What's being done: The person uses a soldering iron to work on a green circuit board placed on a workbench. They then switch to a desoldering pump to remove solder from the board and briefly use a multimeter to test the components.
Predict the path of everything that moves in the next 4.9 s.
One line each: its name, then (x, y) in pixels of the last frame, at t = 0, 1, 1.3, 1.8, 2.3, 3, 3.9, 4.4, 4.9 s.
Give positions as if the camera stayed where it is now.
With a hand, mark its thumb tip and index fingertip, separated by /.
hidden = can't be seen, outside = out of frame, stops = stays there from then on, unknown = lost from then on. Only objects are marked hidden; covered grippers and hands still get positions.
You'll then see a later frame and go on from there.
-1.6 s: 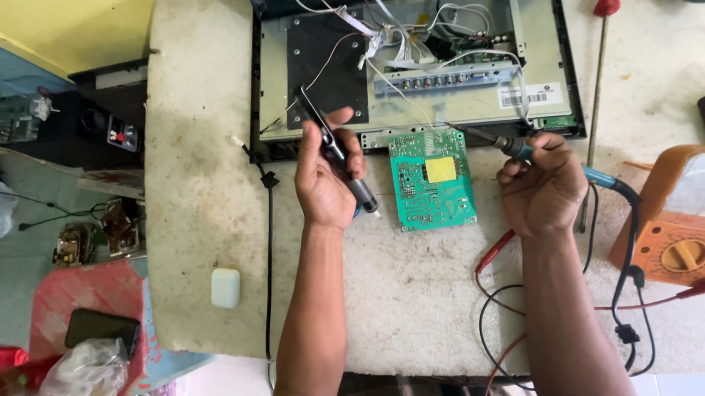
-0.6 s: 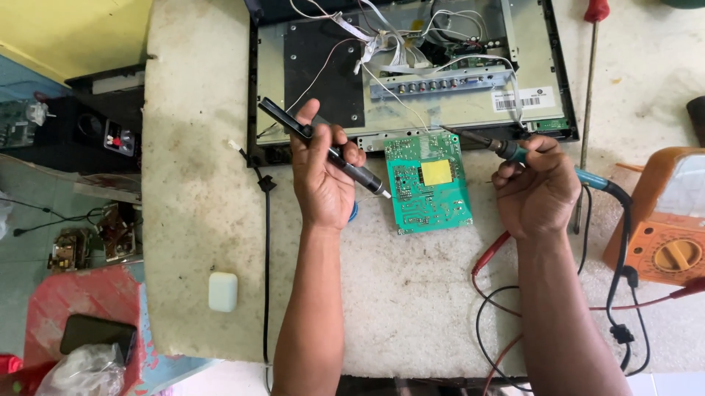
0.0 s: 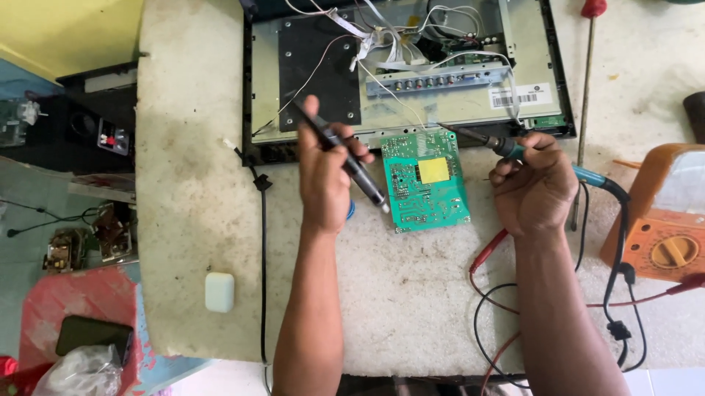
teal soldering iron: (531, 156) (531, 160) (530, 160) (530, 161) (528, 157) (534, 158) (530, 159) (518, 172) (502, 177)
black desoldering pump: (339, 154) (363, 227) (363, 227) (363, 227) (363, 227) (363, 227) (334, 122) (327, 139) (323, 138)
blue solder wire spool: (350, 208) (326, 233) (318, 242) hidden hidden (324, 224) stops
left hand: (343, 151)/(317, 103) (380, 202)/(350, 167) (334, 230)/(333, 207) (285, 210)/(299, 210) (376, 211)/(346, 199) (365, 217)/(345, 201) (331, 118)/(338, 101) (328, 131)/(339, 123) (330, 135)/(342, 122)
right hand: (531, 160)/(530, 146) (535, 162)/(536, 154) (536, 162)/(535, 155) (535, 162)/(535, 155) (535, 160)/(534, 152) (535, 159)/(537, 151) (533, 159)/(534, 151) (514, 176)/(510, 162) (485, 177)/(483, 168)

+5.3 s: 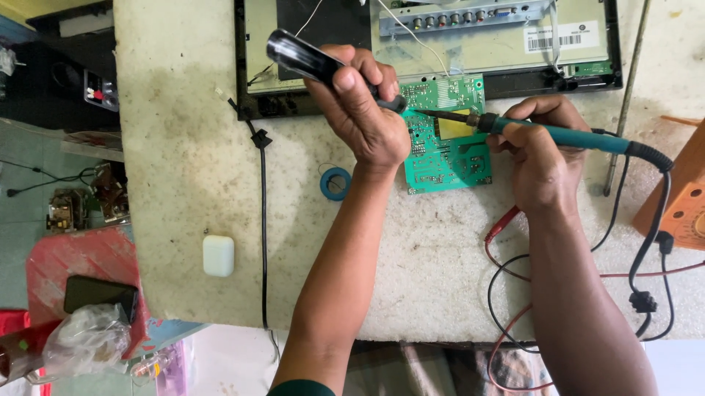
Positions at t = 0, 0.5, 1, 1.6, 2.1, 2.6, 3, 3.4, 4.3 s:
teal soldering iron: (533, 131) (524, 130) (522, 130) (555, 113) (557, 114) (559, 114) (559, 114) (559, 114) (550, 128)
black desoldering pump: (336, 75) (332, 75) (344, 77) (260, 102) (275, 102) (313, 97) (312, 84) (316, 82) (346, 45)
left hand: (344, 75)/(355, 60) (344, 77)/(354, 62) (365, 81)/(369, 67) (237, 102)/(254, 79) (244, 102)/(268, 80) (292, 79)/(308, 78) (298, 81)/(301, 54) (296, 84)/(316, 41) (366, 32)/(358, 3)
right hand: (514, 131)/(515, 118) (504, 129)/(506, 121) (502, 129)/(506, 121) (559, 116)/(562, 108) (557, 117)/(563, 109) (557, 117)/(561, 106) (557, 116)/(563, 106) (559, 116)/(564, 107) (535, 127)/(536, 115)

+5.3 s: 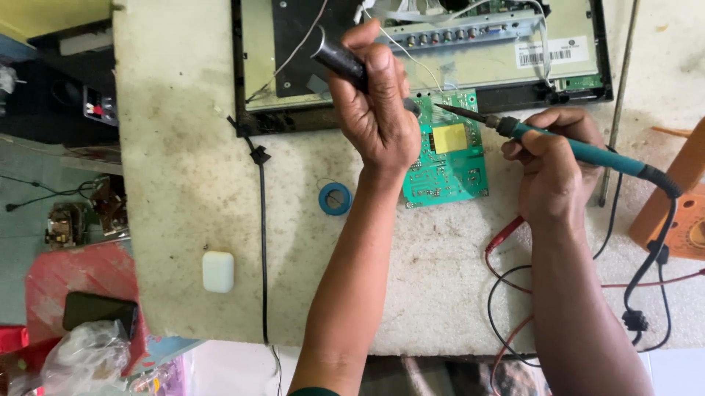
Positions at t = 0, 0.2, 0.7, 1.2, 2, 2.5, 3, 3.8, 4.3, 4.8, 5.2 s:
teal soldering iron: (548, 140) (547, 137) (542, 141) (537, 143) (567, 137) (566, 148) (551, 152) (545, 151) (570, 154) outside outside
black desoldering pump: (359, 75) (351, 78) (334, 74) (344, 68) (297, 75) (317, 80) (357, 79) (369, 74) (360, 73) (392, 100) (391, 111)
left hand: (379, 59)/(374, 32) (347, 56)/(350, 37) (318, 51)/(321, 34) (334, 46)/(335, 29) (259, 54)/(265, 34) (291, 58)/(295, 35) (344, 56)/(345, 35) (370, 54)/(370, 33) (333, 59)/(322, 31) (332, 76)/(330, 61) (359, 79)/(348, 58)
right hand: (535, 140)/(537, 129) (535, 137)/(537, 127) (525, 140)/(527, 131) (519, 139)/(522, 130) (558, 136)/(561, 125) (552, 147)/(555, 138) (535, 150)/(538, 139) (530, 149)/(530, 139) (558, 151)/(564, 136) outside outside

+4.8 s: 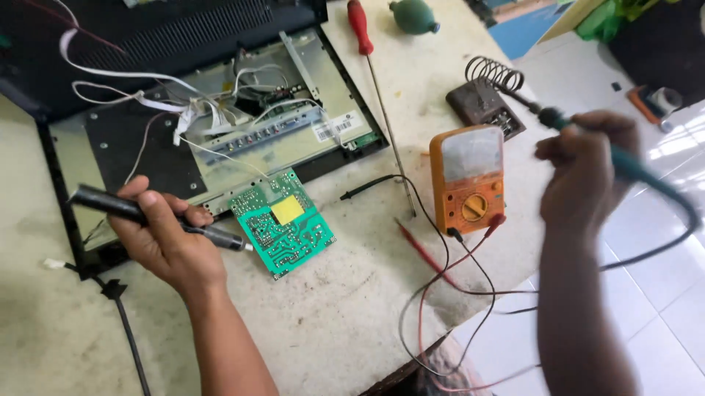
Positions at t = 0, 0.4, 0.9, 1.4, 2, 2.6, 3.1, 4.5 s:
teal soldering iron: (589, 139) (580, 93) (549, 108) (539, 100) stops
black desoldering pump: (160, 218) (194, 212) (199, 208) (206, 211) stops
blue solder wire spool: hidden hidden hidden hidden (221, 340) (278, 198) hidden (232, 218)
left hand: (145, 199)/(143, 186) (186, 188)/(173, 173) (222, 195)/(159, 189) (218, 209)/(163, 192) (235, 323)/(216, 307) (326, 199)/(295, 156) (192, 179)/(212, 195) (272, 210)/(252, 215)
right hand: (571, 137)/(584, 126) (562, 88)/(573, 83) (537, 101)/(537, 101) (540, 148)/(532, 149) (438, 292)/(439, 278) (342, 176)/(310, 155) (359, 190)/(350, 184) (323, 193)/(336, 175)

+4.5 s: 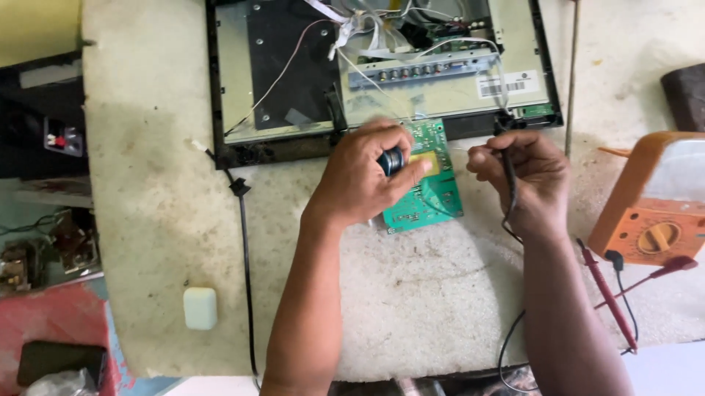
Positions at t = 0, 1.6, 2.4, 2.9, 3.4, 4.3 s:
teal soldering iron: outside outside outside (645, 275) (505, 179) (529, 257)
blue solder wire spool: (391, 161) (378, 149) (374, 143) (396, 167) (381, 159) (404, 164)
black multimeter probe: (506, 152) (492, 181) (492, 181) (492, 181) (477, 190) (536, 194)
left hand: (427, 164)/(401, 163) (401, 138)/(403, 143) (396, 135)/(390, 140) (417, 169)/(410, 173) (401, 156)/(394, 161) (424, 161)/(411, 163)
right hand: (470, 160)/(490, 143) outside unknown

